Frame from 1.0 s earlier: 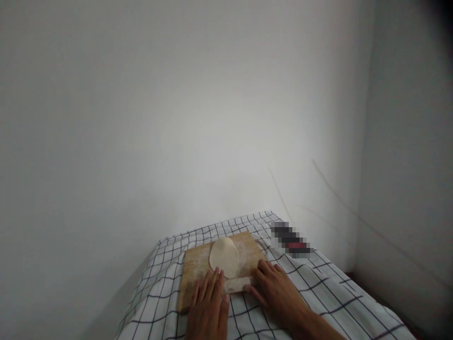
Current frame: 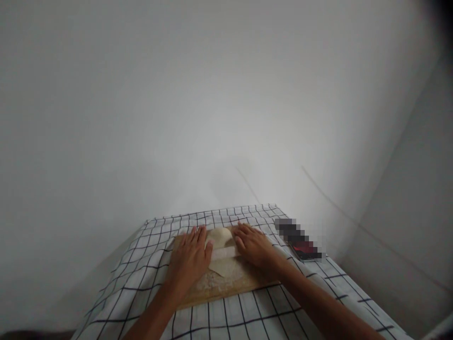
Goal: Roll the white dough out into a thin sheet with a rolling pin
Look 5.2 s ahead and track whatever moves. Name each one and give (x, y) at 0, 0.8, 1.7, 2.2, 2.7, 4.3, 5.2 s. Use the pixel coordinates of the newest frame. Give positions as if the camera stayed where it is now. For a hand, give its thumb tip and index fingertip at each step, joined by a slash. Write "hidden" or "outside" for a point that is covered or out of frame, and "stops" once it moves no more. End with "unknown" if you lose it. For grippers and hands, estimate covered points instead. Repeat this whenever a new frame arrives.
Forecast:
pale wooden rolling pin: (224, 253) (223, 252) (223, 258) (222, 259) (221, 249) (219, 246) (221, 270)
left hand: (210, 243)/(206, 229) (208, 243)/(207, 234) (210, 254)/(210, 240) (210, 258)/(211, 241) unknown
right hand: (236, 237)/(232, 234) (230, 230)/(228, 227) (238, 245)/(235, 241) (236, 247)/(233, 242) (237, 239)/(235, 234) (234, 236)/(233, 233) (236, 275)/(231, 253)

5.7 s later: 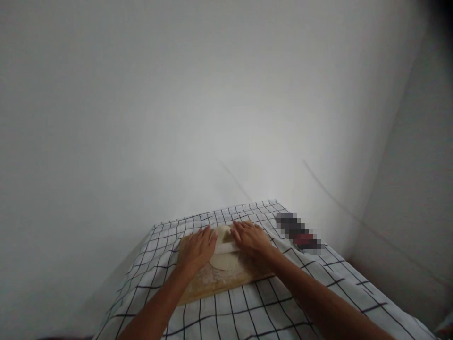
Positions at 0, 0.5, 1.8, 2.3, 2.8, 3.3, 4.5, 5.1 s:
pale wooden rolling pin: (225, 247) (226, 242) (228, 240) (231, 249) (226, 238) (230, 242) (226, 240) (224, 254)
left hand: (215, 236)/(213, 230) (216, 232)/(212, 224) (217, 230)/(213, 225) (220, 241)/(215, 228) (213, 230)/(211, 224) (220, 238)/(215, 229) (216, 226)/(219, 220) (210, 254)/(212, 237)
right hand: (233, 230)/(233, 226) (231, 218)/(233, 223) (232, 219)/(233, 224) (241, 240)/(241, 234) (230, 220)/(231, 222) (239, 228)/(237, 230) (239, 232)/(239, 234) (237, 256)/(237, 240)

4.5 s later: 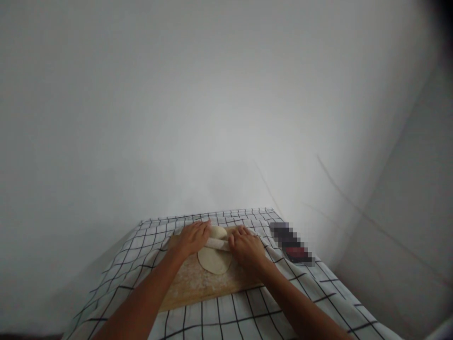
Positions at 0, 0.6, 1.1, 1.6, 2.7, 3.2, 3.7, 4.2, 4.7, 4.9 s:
pale wooden rolling pin: (217, 244) (214, 259) (219, 246) (219, 246) (217, 251) (221, 244) (221, 246) (211, 256) (215, 252) (219, 246)
left hand: (209, 228)/(212, 222) (199, 257)/(204, 239) (211, 232)/(212, 223) (213, 232)/(213, 223) (208, 242)/(211, 229) unknown
right hand: (232, 237)/(232, 240) (228, 263)/(229, 245) (230, 239)/(231, 235) (231, 238)/(233, 242) (228, 240)/(229, 243) (232, 235)/(233, 241) (232, 242)/(231, 244) (222, 259)/(226, 247) (228, 249)/(230, 243) (234, 242)/(233, 243)

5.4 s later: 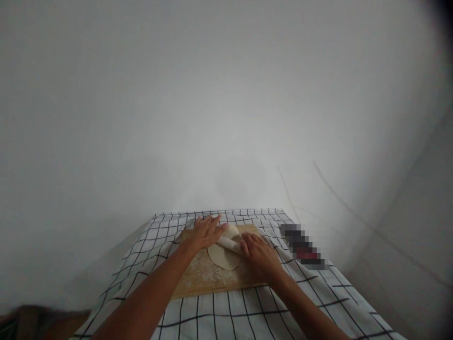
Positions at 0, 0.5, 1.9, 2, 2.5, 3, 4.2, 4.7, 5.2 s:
pale wooden rolling pin: (229, 245) (220, 250) (224, 242) (224, 242) (215, 252) (211, 258) (224, 243) (219, 256) (253, 222)
left hand: (219, 232)/(225, 224) (204, 247)/(211, 233) (216, 226)/(220, 223) (215, 228)/(219, 225) (200, 247)/(204, 232) (194, 255)/(203, 238) (213, 231)/(213, 223) (203, 259)/(206, 246) (194, 227)/(198, 231)
right hand: (243, 242)/(241, 241) (236, 247)/(238, 240) (240, 236)/(240, 235) (240, 237)/(240, 236) (231, 260)/(234, 245) (226, 274)/(232, 252) (240, 235)/(242, 224) (236, 264)/(232, 250) (264, 242)/(263, 241)

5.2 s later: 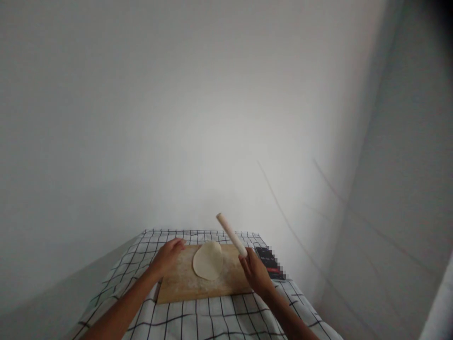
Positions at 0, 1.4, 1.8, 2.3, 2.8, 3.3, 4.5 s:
pale wooden rolling pin: (234, 239) (234, 228) (234, 227) (233, 228) (232, 227) (233, 228) (213, 259)
flattened white dough: (208, 261) (209, 248) (192, 271) (205, 269) (203, 273) (203, 274) (205, 269)
left hand: (186, 240)/(188, 245) (210, 240)/(213, 237) (203, 259)/(207, 254) (216, 243)/(218, 241) (220, 261)/(225, 253) (208, 250)/(216, 248) (203, 245)/(204, 241)
right hand: (241, 255)/(241, 256) (235, 238)/(234, 247) (235, 239)/(234, 248) (235, 240)/(234, 249) (234, 239)/(234, 249) (235, 240)/(234, 248) (223, 250)/(229, 260)

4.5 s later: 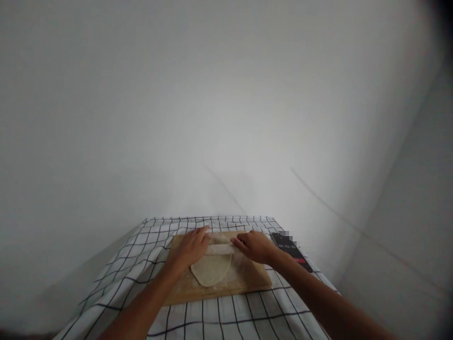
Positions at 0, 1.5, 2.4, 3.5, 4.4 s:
pale wooden rolling pin: (221, 249) (223, 258) (222, 252) (220, 255) (223, 262)
left hand: (208, 235)/(210, 229) (209, 254)/(212, 241) (206, 243)/(209, 236) (207, 251)/(208, 241) (210, 264)/(213, 248)
right hand: (233, 240)/(240, 250) (240, 250)/(235, 246) (237, 237)/(231, 233) (234, 239)/(231, 238) (239, 253)/(235, 244)

